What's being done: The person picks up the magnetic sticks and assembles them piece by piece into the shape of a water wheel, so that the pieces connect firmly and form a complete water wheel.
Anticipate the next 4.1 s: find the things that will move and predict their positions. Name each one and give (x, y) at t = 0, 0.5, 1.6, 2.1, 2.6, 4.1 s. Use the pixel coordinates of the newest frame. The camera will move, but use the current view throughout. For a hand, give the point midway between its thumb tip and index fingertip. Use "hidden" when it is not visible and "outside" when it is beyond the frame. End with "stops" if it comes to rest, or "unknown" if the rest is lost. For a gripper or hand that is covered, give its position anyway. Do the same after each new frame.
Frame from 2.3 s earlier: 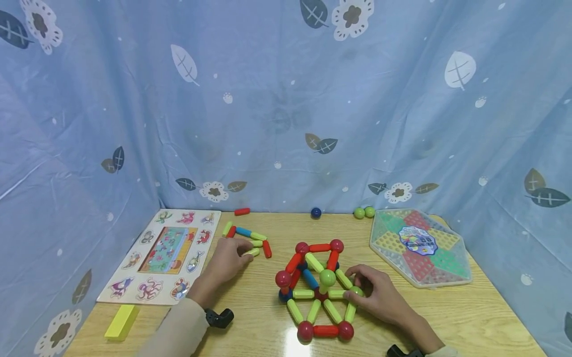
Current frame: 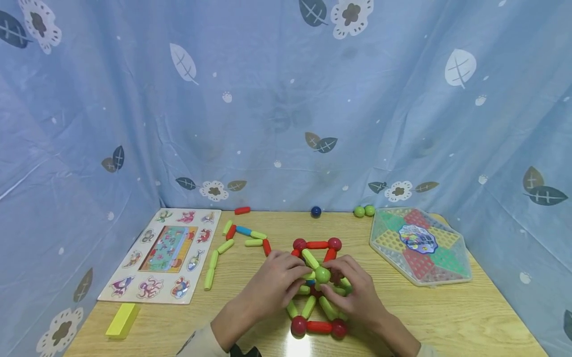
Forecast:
lime green magnetic stick: (309, 276) (304, 273) (298, 268) (308, 261) (315, 258) (316, 258)
left hand: (310, 281) (304, 280) (285, 280) (296, 270) (297, 266) (257, 242)
right hand: (323, 277) (320, 276) (342, 282) (343, 266) (341, 271) (342, 271)

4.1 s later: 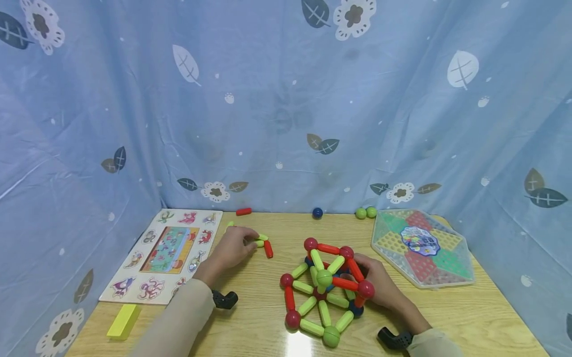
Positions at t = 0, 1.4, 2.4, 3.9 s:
magnetic stick-and-ball wheel structure: (326, 291) (326, 291) (328, 295) (314, 304)
lime green magnetic stick: (317, 260) (317, 260) (320, 263) (322, 277)
lime green magnetic stick: (257, 243) (289, 269) (289, 270) (303, 260)
left hand: (258, 244) (292, 271) (294, 279) (303, 270)
right hand: (343, 273) (344, 274) (344, 279) (338, 221)

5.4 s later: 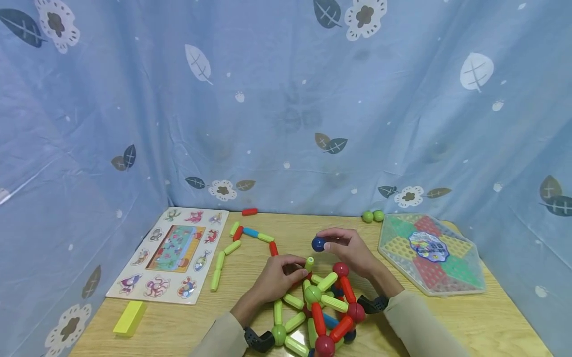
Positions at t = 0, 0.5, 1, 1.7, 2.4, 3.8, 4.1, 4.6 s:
magnetic stick-and-ball wheel structure: (317, 309) (318, 308) (318, 307) (298, 310) (283, 311) (293, 306) stops
lime green magnetic stick: (327, 282) (327, 282) (328, 283) (307, 286) (291, 286) (302, 281) stops
lime green magnetic stick: (309, 264) (308, 265) (308, 267) (289, 271) (273, 273) (283, 268) stops
dark blue magnetic ball: (318, 244) (314, 253) (311, 255) (290, 260) (273, 262) (283, 258) stops
red magnetic stick: (273, 249) (273, 249) (273, 249) (273, 249) (272, 248) (299, 252) (298, 253) (296, 260)
left hand: (310, 270) (310, 269) (311, 272) (292, 275) (275, 278) (285, 272) stops
right hand: (323, 242) (317, 252) (317, 253) (297, 252) (274, 252) (300, 252) (299, 254) (297, 261)

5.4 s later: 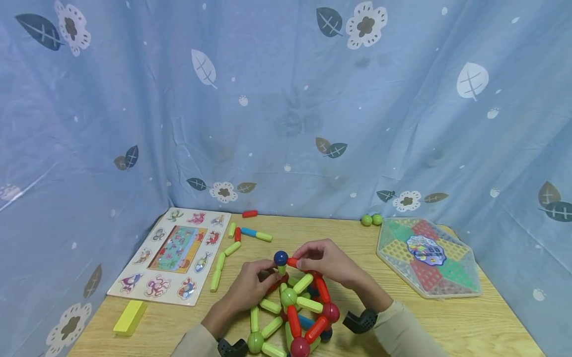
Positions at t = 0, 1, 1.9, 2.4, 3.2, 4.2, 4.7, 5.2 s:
magnetic stick-and-ball wheel structure: (293, 307) (297, 304) (274, 311) (274, 312) (278, 310) (286, 303) stops
lime green magnetic stick: (302, 284) (304, 280) (286, 299) (285, 299) (292, 300) (300, 290) stops
lime green magnetic stick: (282, 269) (285, 266) (284, 277) (285, 277) (297, 278) (305, 271) hidden hidden
dark blue magnetic ball: (281, 258) (284, 254) (284, 264) (286, 264) (299, 266) (307, 258) (309, 256) (312, 260)
red magnetic stick: (296, 263) (301, 261) (294, 279) (296, 281) (305, 284) (313, 276) (315, 279) (316, 283)
lime green magnetic stick: (264, 236) (264, 236) (261, 235) (267, 235) (286, 244) (300, 239) (294, 263) (298, 269)
blue magnetic stick: (248, 232) (248, 232) (248, 232) (251, 235) (269, 244) stops
left hand: (285, 273) (284, 311) (263, 318) (262, 315) (274, 309) (272, 297) (273, 299) (269, 291)
right hand: (297, 265) (315, 256) (264, 237) (262, 239) (278, 247) (297, 241) (293, 267) (297, 273)

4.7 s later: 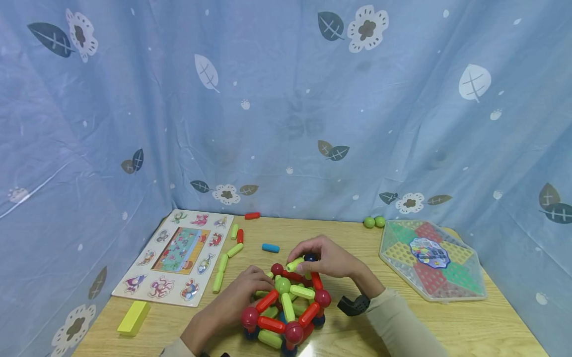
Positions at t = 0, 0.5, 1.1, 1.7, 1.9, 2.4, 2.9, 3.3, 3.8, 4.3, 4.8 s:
magnetic stick-and-ball wheel structure: (288, 305) (285, 304) (287, 305) (287, 307) (287, 307) (296, 304) (300, 302) (301, 301) (307, 293) (306, 284) (308, 279)
lime green magnetic stick: (302, 292) (301, 292) (304, 296) (304, 299) (304, 300) (314, 298) (314, 297) (315, 294) (321, 287) (319, 288) (321, 292)
dark blue magnetic ball: (311, 258) (314, 261) (318, 266) (316, 268) (317, 270) (333, 272) (338, 274) (339, 273) (344, 267) (345, 269) (349, 270)
red magnetic stick: (316, 281) (317, 284) (321, 291) (320, 293) (320, 295) (332, 296) (334, 293) (334, 293) (340, 284) (339, 287) (341, 290)
lime green magnetic stick: (295, 264) (299, 269) (304, 275) (301, 278) (302, 280) (317, 278) (319, 278) (320, 275) (326, 269) (326, 269) (330, 271)
left hand: (274, 300) (271, 292) (269, 284) (274, 278) (272, 276) (282, 289) (257, 283) (263, 307) (273, 297) unknown
right hand: (295, 268) (298, 274) (301, 282) (299, 282) (300, 283) (313, 281) (341, 273) (333, 299) (338, 291) (336, 285) (341, 270)

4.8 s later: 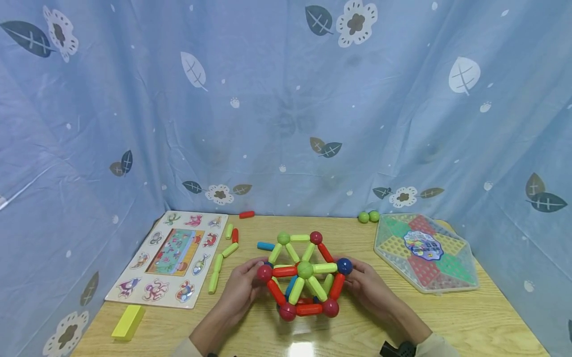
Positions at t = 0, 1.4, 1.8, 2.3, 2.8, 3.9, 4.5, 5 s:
magnetic stick-and-ball wheel structure: (304, 277) (312, 278) (313, 279) (311, 278) (309, 277) (297, 283) (284, 283) (272, 288)
lime green magnetic stick: (317, 289) (322, 307) (322, 308) (321, 307) (319, 307) (308, 316) (296, 315) (283, 321)
lime green magnetic stick: hidden (350, 284) (350, 284) (349, 285) (348, 284) (337, 287) (325, 285) (313, 291)
dark blue magnetic ball: (344, 266) (355, 299) (355, 300) (353, 301) (352, 300) (340, 309) (327, 307) (314, 313)
red magnetic stick: (337, 287) (341, 309) (341, 309) (339, 310) (337, 309) (325, 318) (312, 315) (301, 321)
lime green magnetic stick: (325, 268) (334, 299) (334, 300) (333, 299) (331, 299) (319, 308) (307, 307) (294, 313)
left hand: (267, 263) (276, 255) (278, 255) (277, 254) (276, 254) (264, 261) (250, 262) (238, 265)
right hand: (336, 267) (340, 260) (339, 261) (338, 260) (336, 260) (328, 245) (295, 234) (265, 243)

